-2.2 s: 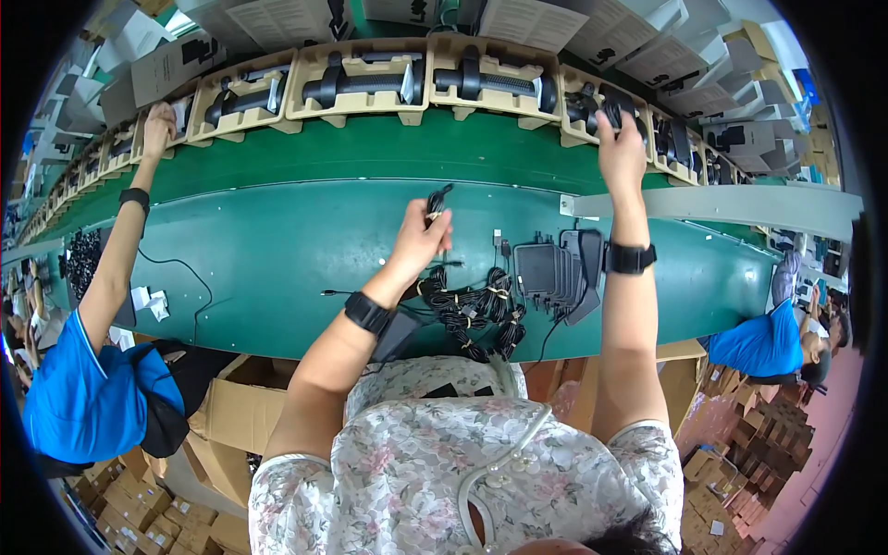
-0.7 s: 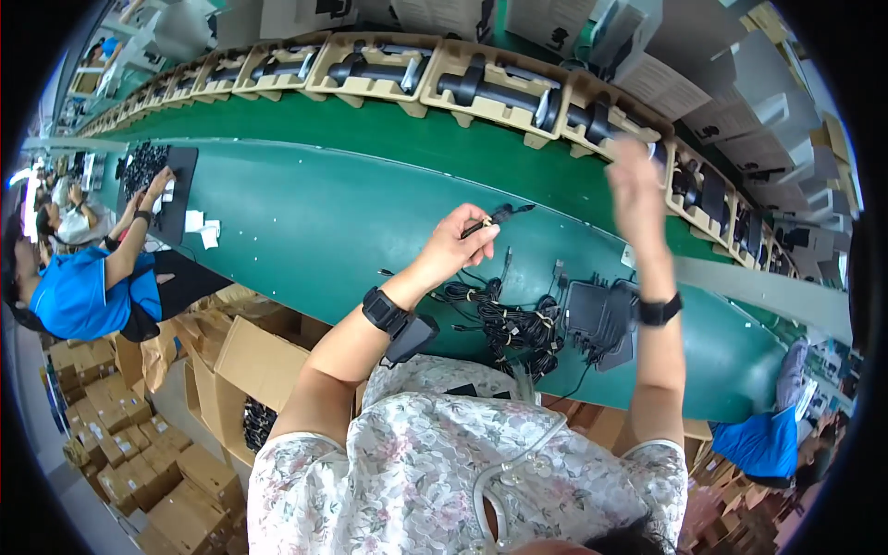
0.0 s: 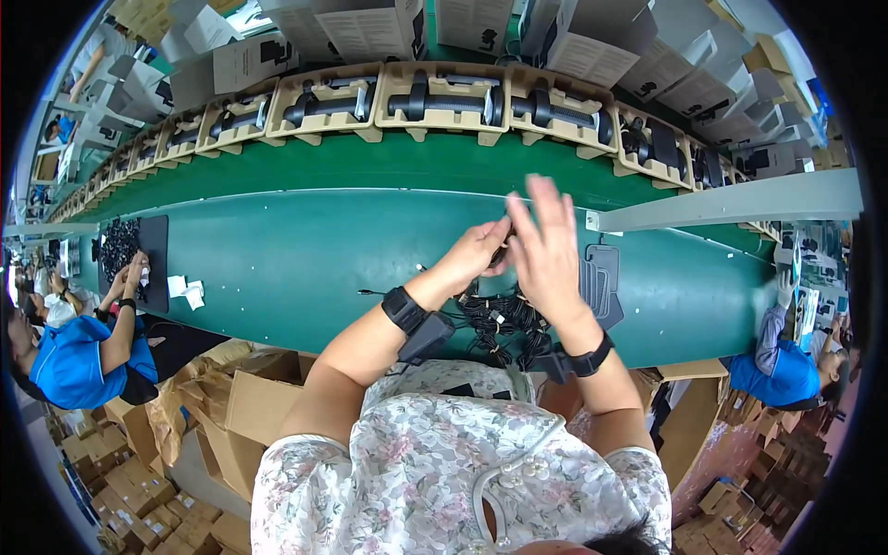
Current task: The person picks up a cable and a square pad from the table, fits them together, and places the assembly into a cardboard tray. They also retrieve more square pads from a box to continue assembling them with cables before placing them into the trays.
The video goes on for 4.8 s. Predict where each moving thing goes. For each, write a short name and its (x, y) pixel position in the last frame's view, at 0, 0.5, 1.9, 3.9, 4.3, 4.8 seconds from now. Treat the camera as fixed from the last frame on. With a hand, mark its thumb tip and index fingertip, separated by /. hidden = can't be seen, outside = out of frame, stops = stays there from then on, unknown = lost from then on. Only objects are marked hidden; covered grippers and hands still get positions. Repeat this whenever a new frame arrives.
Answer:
coiled black cable: (499, 251) (538, 134) (529, 83) (561, 104) stops
black square pad: (571, 285) (571, 285) (571, 285) (492, 215) (502, 211) (456, 152)
black square pad: hidden hidden hidden (500, 259) (489, 250) (672, 168)
left hand: (508, 226)/(520, 240) (433, 209)/(431, 204) (363, 226)/(365, 220) (473, 236)/(480, 227) (481, 224)/(489, 212) (438, 169)/(438, 173)
right hand: (524, 227)/(535, 188) (549, 145)/(560, 131) (550, 98)/(556, 91) (510, 258)/(510, 249) (509, 239)/(517, 216) (690, 169)/(692, 159)

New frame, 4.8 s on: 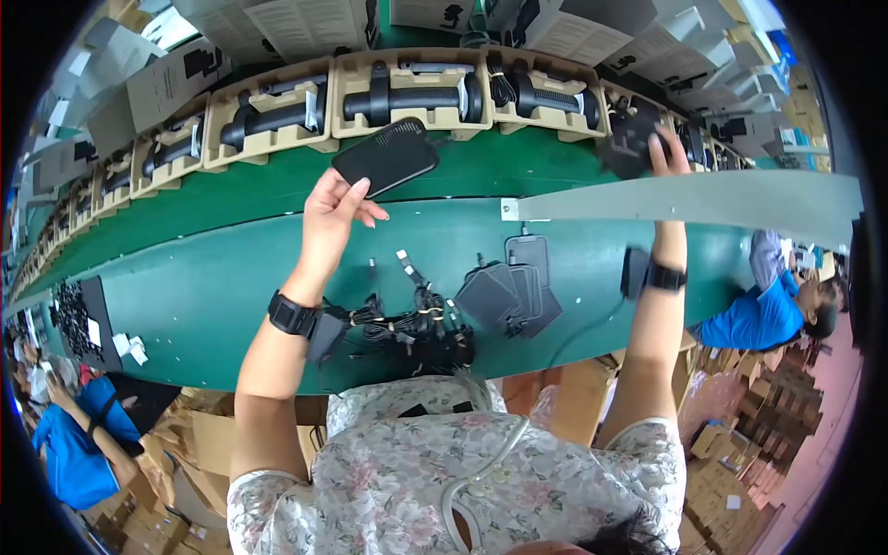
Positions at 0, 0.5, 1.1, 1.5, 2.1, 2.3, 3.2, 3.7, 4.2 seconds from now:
coiled black cable: hidden hidden hidden hidden hidden hidden (303, 325) (292, 351) (389, 255)
black square pad: (386, 158) (376, 127) (423, 94) (428, 73) (439, 71) (444, 70) (454, 79) (431, 111) (431, 111)
black square pad: (631, 144) (579, 78) (573, 79) (567, 81) (567, 81) (567, 81) hidden hidden hidden
left hand: (367, 181)/(368, 186) (352, 154)/(353, 164) (399, 122)/(409, 137) (387, 74)/(391, 77) (422, 42)/(411, 27) (444, 78)/(425, 50) (344, 323)/(331, 307) (329, 338)/(320, 316) (369, 324)/(356, 307)
right hand: (651, 142)/(651, 132) (593, 60)/(590, 51) (532, 78)/(517, 48) (587, 87)/(575, 81) (473, 225)/(486, 186) (443, 97)/(460, 71) (461, 97)/(486, 85) (329, 338)/(318, 311) (414, 255)/(410, 243)

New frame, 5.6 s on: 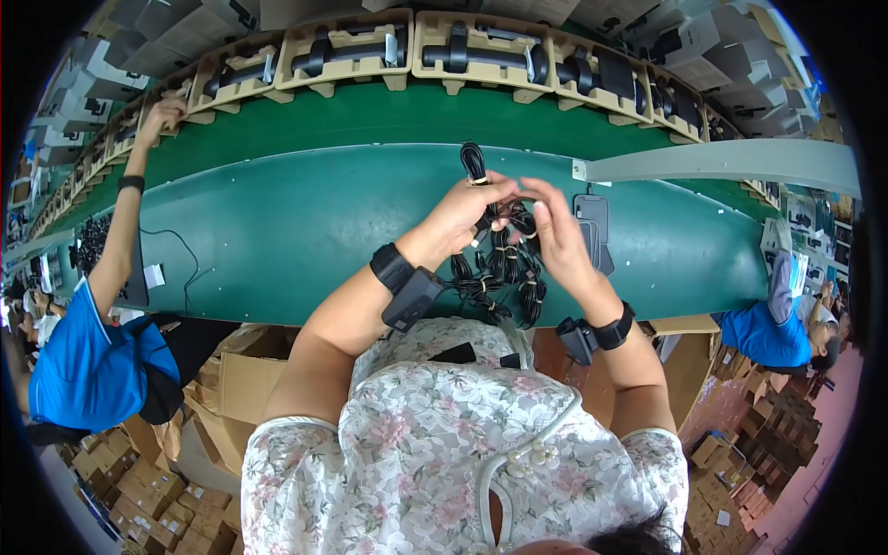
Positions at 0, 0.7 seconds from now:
coiled black cable: (477, 178) (414, 199)
left hand: (512, 182)/(513, 191) (431, 203)/(426, 209)
right hand: (529, 213)/(523, 190) (615, 71)/(615, 74)

